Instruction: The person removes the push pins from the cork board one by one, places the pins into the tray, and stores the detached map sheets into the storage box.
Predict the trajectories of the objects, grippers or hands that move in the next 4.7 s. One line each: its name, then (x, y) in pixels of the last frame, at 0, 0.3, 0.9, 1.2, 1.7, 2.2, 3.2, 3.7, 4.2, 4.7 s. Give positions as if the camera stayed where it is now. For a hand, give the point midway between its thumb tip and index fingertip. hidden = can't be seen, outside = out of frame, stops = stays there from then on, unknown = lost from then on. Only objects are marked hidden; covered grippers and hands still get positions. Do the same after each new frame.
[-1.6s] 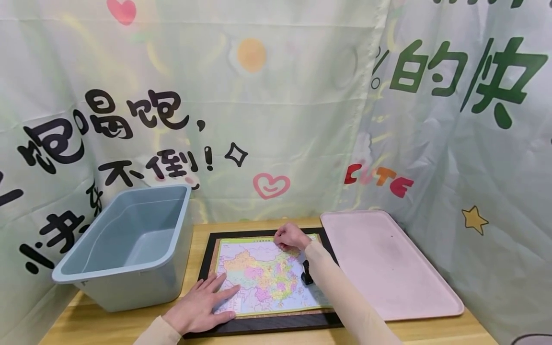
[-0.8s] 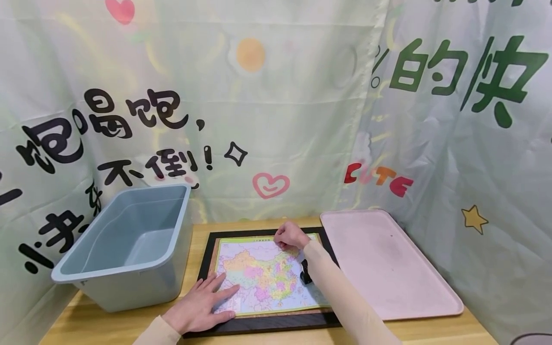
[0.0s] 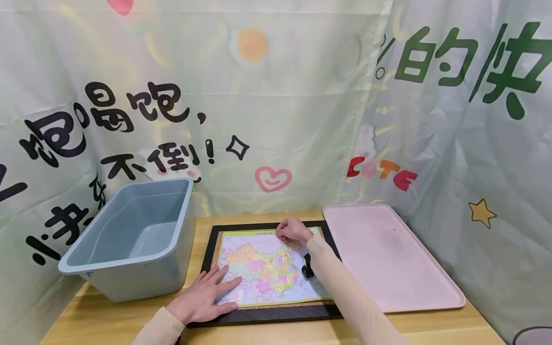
small push pin: (276, 232) (275, 232) (275, 233) (275, 233) (276, 233) (276, 231) (260, 228) (266, 228) (279, 228) (294, 230)
right hand: (282, 237) (281, 237) (280, 237) (279, 237) (279, 237) (281, 232) (264, 230) (270, 229) (283, 230) (299, 231)

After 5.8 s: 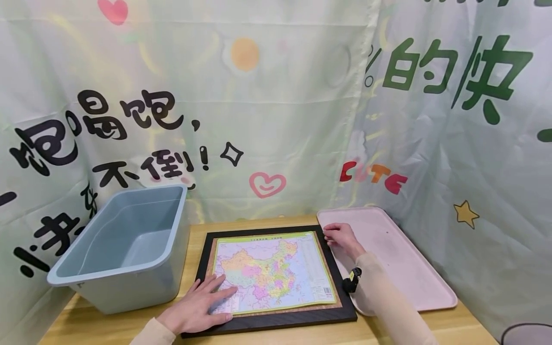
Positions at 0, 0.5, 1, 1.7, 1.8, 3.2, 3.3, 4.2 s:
small push pin: (324, 231) (336, 237) (343, 241) (345, 242) (344, 241) hidden hidden hidden
right hand: (329, 232) (342, 239) (350, 244) (351, 241) (349, 241) (321, 255) stops

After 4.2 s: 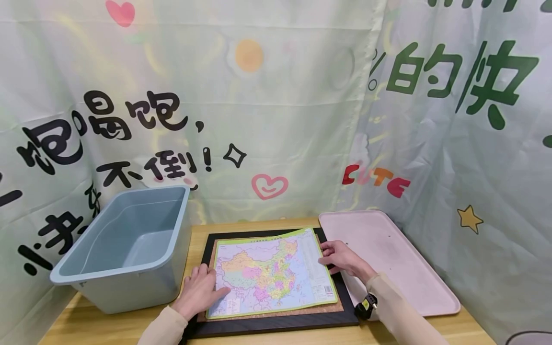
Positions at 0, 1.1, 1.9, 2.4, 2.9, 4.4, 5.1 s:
colorful map sheet with green border: (269, 272) (271, 247) (268, 225) (261, 214) (255, 203) (227, 204) (218, 205)
left hand: (226, 288) (220, 264) (219, 271) (228, 284) (235, 302) (239, 309) (240, 309)
right hand: (322, 256) (325, 237) (325, 217) (320, 208) (313, 201) (285, 195) (275, 189)

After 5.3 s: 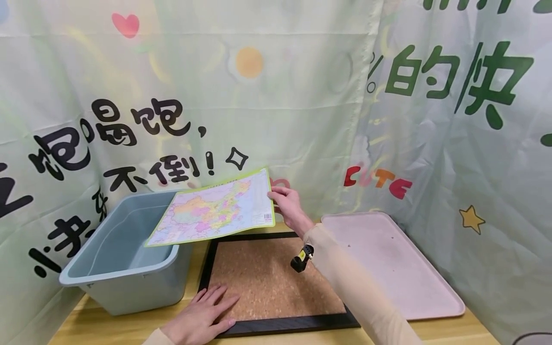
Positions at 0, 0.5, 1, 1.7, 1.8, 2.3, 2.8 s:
colorful map sheet with green border: (216, 208) (203, 212) (193, 216) (179, 223) (178, 223) (163, 241) (163, 241)
right hand: (271, 190) (259, 189) (247, 190) (228, 193) (226, 193) (219, 197) (230, 203)

